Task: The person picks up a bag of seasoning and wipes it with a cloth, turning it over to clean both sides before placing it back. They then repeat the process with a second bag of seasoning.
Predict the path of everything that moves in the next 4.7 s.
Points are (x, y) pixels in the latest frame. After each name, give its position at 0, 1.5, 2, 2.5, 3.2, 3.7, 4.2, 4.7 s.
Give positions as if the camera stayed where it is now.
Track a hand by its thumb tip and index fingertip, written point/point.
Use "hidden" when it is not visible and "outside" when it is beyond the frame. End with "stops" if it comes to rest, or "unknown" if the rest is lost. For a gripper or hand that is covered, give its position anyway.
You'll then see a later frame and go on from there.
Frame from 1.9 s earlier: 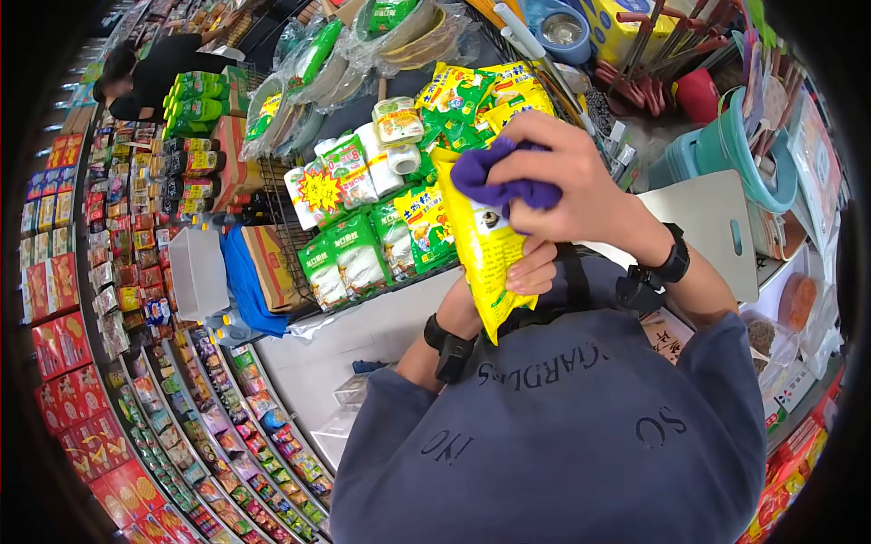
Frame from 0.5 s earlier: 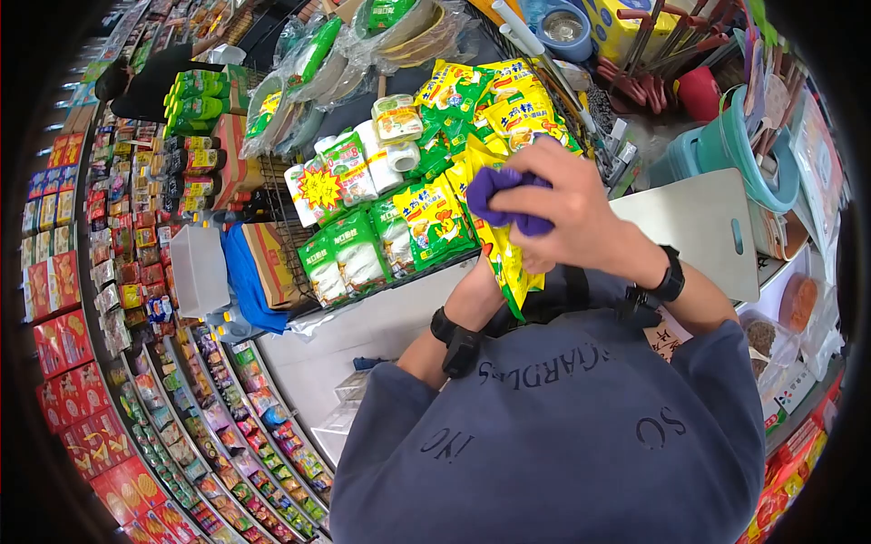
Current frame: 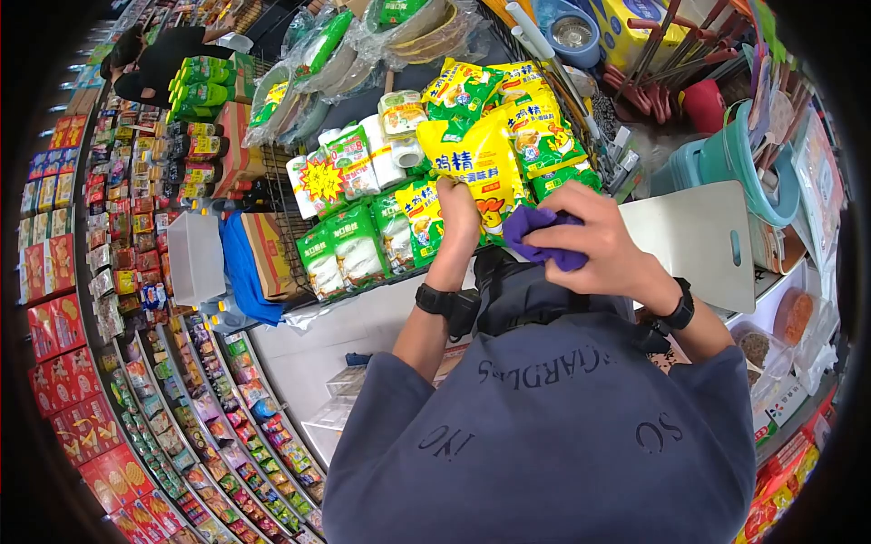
purple cloth: (540, 235) (524, 229) (446, 218) (463, 214) (459, 215) (459, 209) (443, 209) (527, 192)
yellow and green seasoning bag: (476, 174) (476, 211) (407, 219) (432, 217) (432, 215) stops
left hand: (468, 173)/(476, 160) (471, 239)/(480, 217) (390, 232)/(409, 227) (405, 240)/(409, 244) (423, 224)/(428, 226) (415, 211)/(417, 222) (415, 216)/(417, 228) (414, 203)/(408, 204)
right hand: (550, 260)/(534, 241) (498, 212)/(500, 216) (421, 207)/(431, 208) (441, 209)/(460, 205) (441, 212)/(457, 202) (445, 203)/(459, 192) (441, 221)/(443, 208) (519, 189)/(528, 177)

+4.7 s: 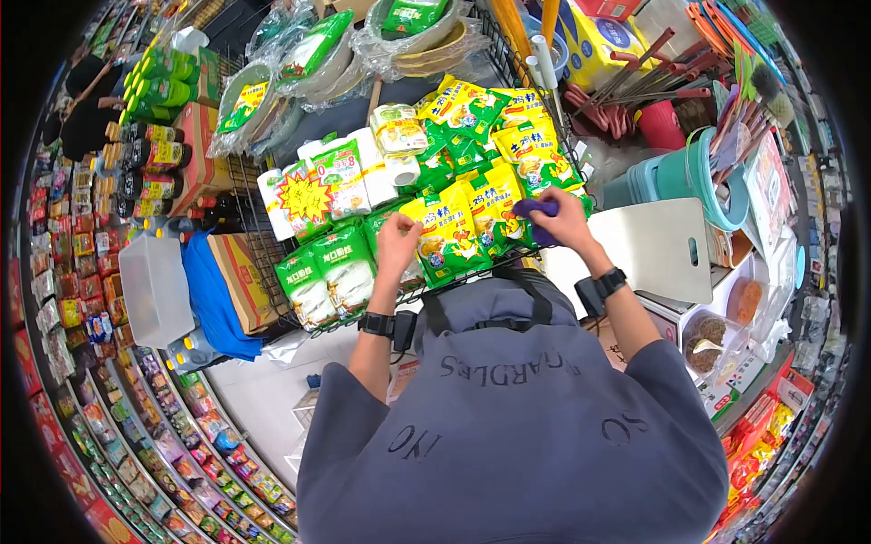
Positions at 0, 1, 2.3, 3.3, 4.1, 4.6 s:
purple cloth: (539, 218) (614, 225) (571, 169) (535, 185) (486, 268) (512, 211)
yellow and green seasoning bag: (538, 155) (539, 153) (533, 177) (506, 232) (473, 254) (502, 234)
left hand: (421, 225)/(413, 226) (544, 160)/(531, 152) (487, 168)/(529, 144) (472, 229)/(503, 207) (424, 259)/(478, 226) (453, 231)/(493, 207)
right hand: (533, 215)/(539, 203) (611, 211)/(611, 205) (564, 193)/(570, 171) (526, 207)/(533, 186) (492, 299)/(477, 279) (513, 232)/(506, 211)

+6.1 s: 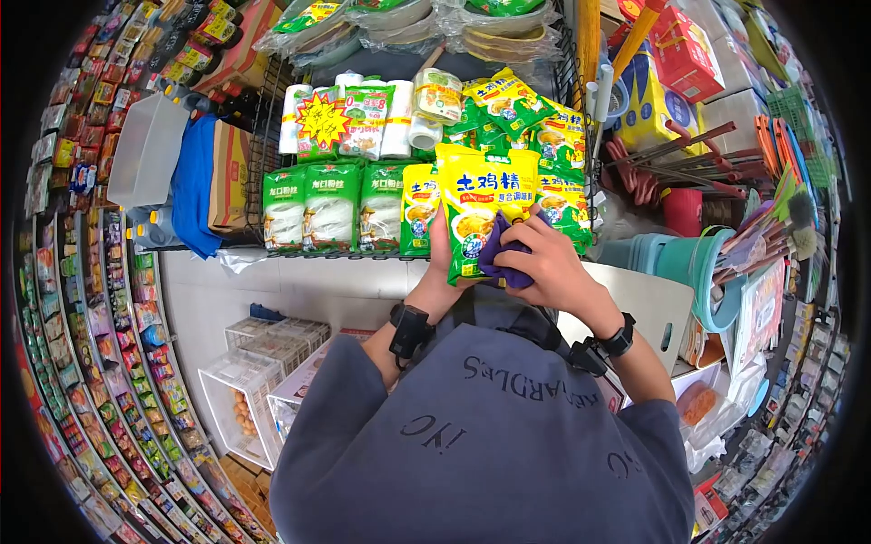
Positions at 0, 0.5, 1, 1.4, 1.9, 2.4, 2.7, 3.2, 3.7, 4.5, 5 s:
purple cloth: (505, 252) (498, 234) (499, 162) (481, 162) (474, 172) (464, 210) (473, 250) (495, 192) (469, 210) (471, 178) (488, 183)
yellow and green seasoning bag: (486, 214) (492, 202) (476, 205) (460, 206) (457, 207) (454, 215) (462, 214) (488, 237) (484, 234) (473, 237) (470, 232)
left hand: (436, 195)/(499, 182) (445, 187)/(501, 181) (432, 183)/(482, 176) (415, 187)/(466, 176) (406, 197)/(457, 179) (405, 202)/(458, 184) (412, 203)/(472, 189) (457, 208)/(500, 203) (452, 207)/(485, 198) (450, 200)/(485, 195) (445, 198)/(485, 194)
right hand: (511, 282)/(502, 265) (505, 265)/(494, 243) (500, 174)/(496, 151) (480, 180)/(477, 154) (467, 206)/(468, 156) (469, 242)/(459, 209) (480, 282)/(466, 254) (491, 215)/(490, 185) (470, 236)/(464, 208) (469, 200)/(469, 164) (487, 206)/(490, 171)

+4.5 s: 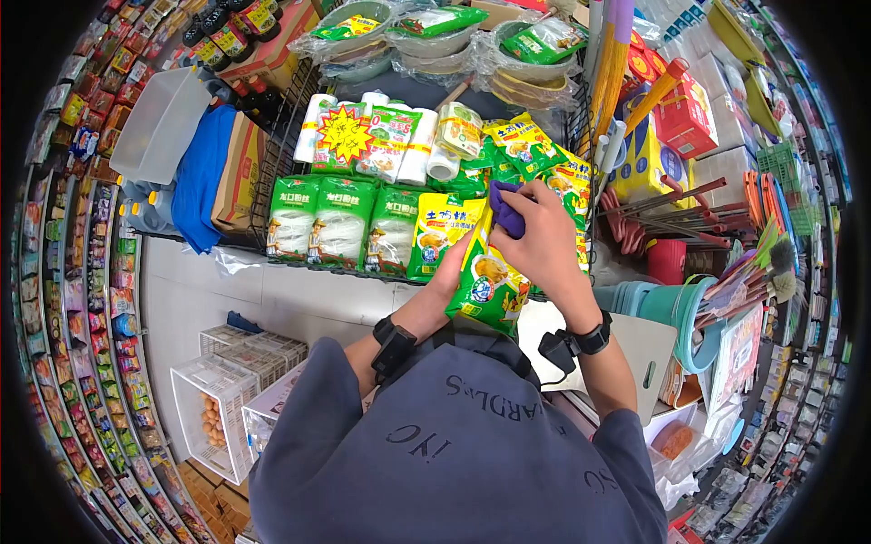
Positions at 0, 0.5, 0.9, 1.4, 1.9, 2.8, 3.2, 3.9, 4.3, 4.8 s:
purple cloth: (506, 209) (521, 216) (526, 218) (538, 221) (537, 223) (546, 228) (551, 234) (558, 235) (529, 269) (530, 282)
yellow and green seasoning bag: (493, 267) (493, 261) (490, 256) (493, 251) (499, 251) (515, 260) (519, 266) (521, 265) (505, 251) (489, 234)
left hand: (475, 229)/(508, 228) (474, 226)/(510, 227) (466, 214)/(512, 217) (473, 244)/(503, 231) (480, 258)/(509, 238) (498, 296)/(527, 267) (504, 301)/(531, 272) (504, 299)/(533, 270) (492, 282)/(517, 251) (483, 266)/(507, 235)
right hand: (502, 230)/(505, 197) (519, 237)/(523, 206) (524, 241)/(525, 204) (536, 241)/(537, 208) (533, 242)/(539, 209) (546, 248)/(548, 216) (551, 255)/(551, 222) (554, 256)/(556, 224) (531, 290)/(527, 254) (529, 304)/(524, 270)

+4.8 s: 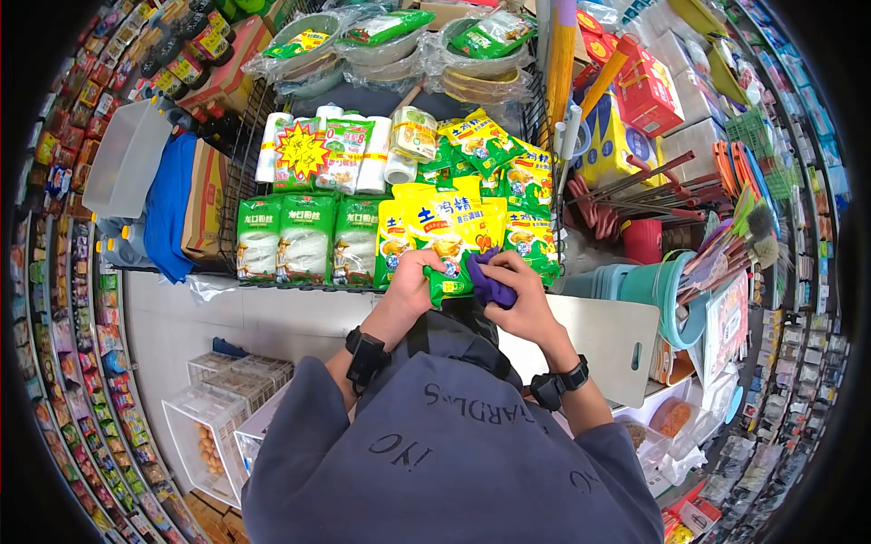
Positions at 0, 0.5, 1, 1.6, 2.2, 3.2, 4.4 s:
purple cloth: (490, 279) (494, 273) (472, 283) (467, 280) (468, 288) (490, 249) (508, 210)
yellow and green seasoning bag: (445, 235) (439, 223) (444, 215) (453, 218) (449, 220) (480, 242) (480, 232)
left hand: (441, 268)/(464, 234) (441, 257)/(464, 222) (448, 243)/(467, 221) (455, 245)/(468, 232) (454, 247)/(471, 230) (481, 278)/(493, 245) (498, 287)/(503, 243)
right hand: (492, 301)/(482, 268) (495, 290)/(493, 255) (475, 309)/(461, 275) (472, 307)/(455, 275) (474, 312)/(458, 283) (488, 269)/(480, 237) (502, 221)/(513, 193)

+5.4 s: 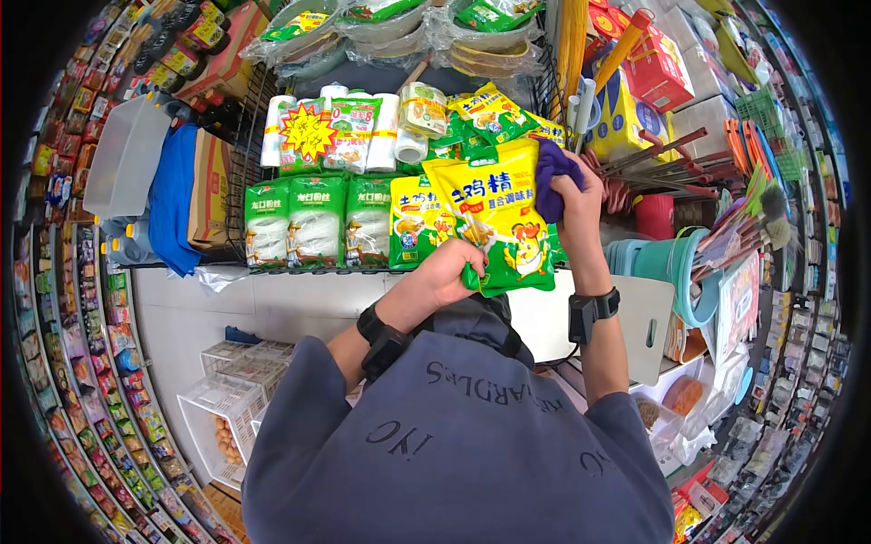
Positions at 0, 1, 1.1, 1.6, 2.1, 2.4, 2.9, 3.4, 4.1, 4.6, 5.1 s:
purple cloth: (554, 180) (593, 233) (592, 238) (527, 232) (509, 240) (470, 263) (526, 266) (575, 254) (498, 260) (508, 284) (547, 256)
yellow and green seasoning bag: (495, 218) (471, 268) (472, 271) (444, 256) (460, 262) (428, 233) (433, 230) (430, 240) (450, 235) (453, 254) (474, 322)
left hand: (473, 270)/(498, 244) (468, 232)/(477, 218) (472, 233)/(480, 218) (456, 217)/(452, 193) (479, 208)/(470, 195) (459, 195)/(448, 179) (445, 196)/(431, 178) (443, 209)/(427, 181) (475, 192)/(461, 183) (492, 219)/(481, 206) (511, 295)/(512, 273)
right hand: (549, 182)/(543, 157) (608, 253)/(597, 198) (598, 264)/(596, 207) (523, 262)/(509, 223) (499, 270)/(482, 229) (474, 301)/(454, 267) (541, 282)/(526, 248) (586, 268)/(591, 231) (503, 293)/(494, 262) (507, 316)/(498, 292) (547, 269)/(548, 240)

